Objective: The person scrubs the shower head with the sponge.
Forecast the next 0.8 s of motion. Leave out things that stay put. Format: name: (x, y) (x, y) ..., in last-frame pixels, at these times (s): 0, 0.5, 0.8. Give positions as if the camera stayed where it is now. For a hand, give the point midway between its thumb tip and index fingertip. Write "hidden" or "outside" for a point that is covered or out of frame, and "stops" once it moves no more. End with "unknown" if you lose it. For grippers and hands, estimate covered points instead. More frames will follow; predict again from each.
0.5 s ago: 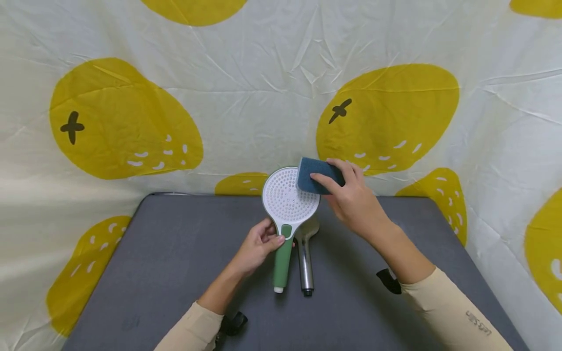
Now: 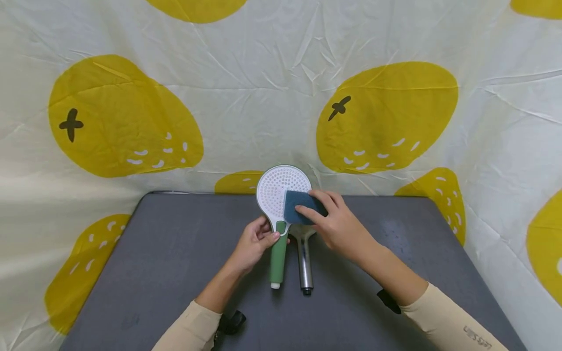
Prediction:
blue sponge: (304, 208) (308, 201) (317, 183)
right hand: (310, 218) (314, 210) (321, 192)

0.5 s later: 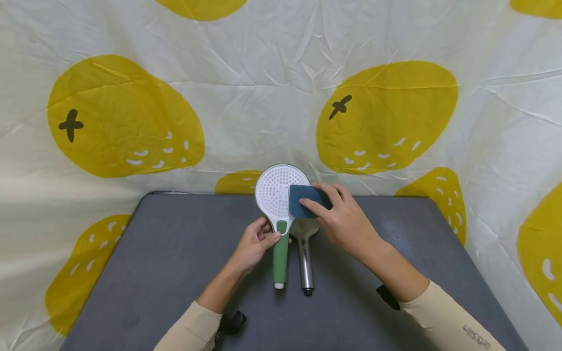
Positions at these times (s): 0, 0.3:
blue sponge: (309, 202) (317, 183)
right hand: (315, 210) (322, 193)

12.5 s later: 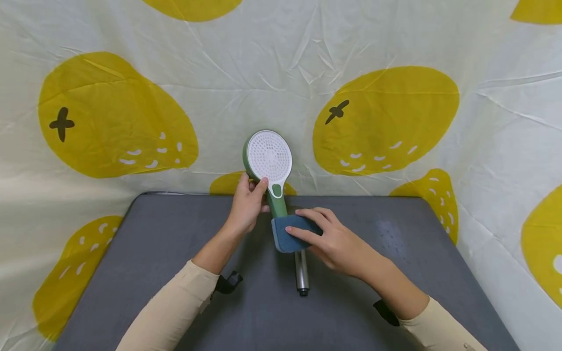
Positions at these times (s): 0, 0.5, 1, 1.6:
blue sponge: (294, 233) (297, 205) (290, 238) (283, 216)
right hand: (303, 240) (304, 214) (301, 242) (293, 223)

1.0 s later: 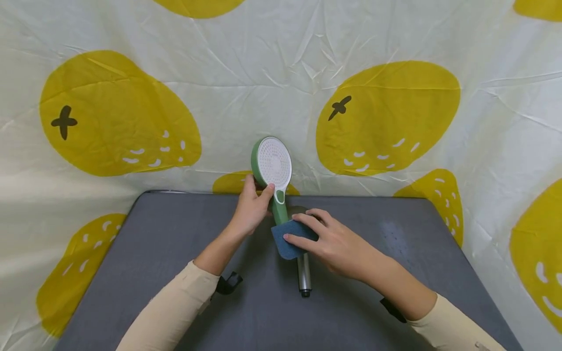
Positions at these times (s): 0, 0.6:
blue sponge: (293, 239) (286, 217)
right hand: (304, 244) (296, 224)

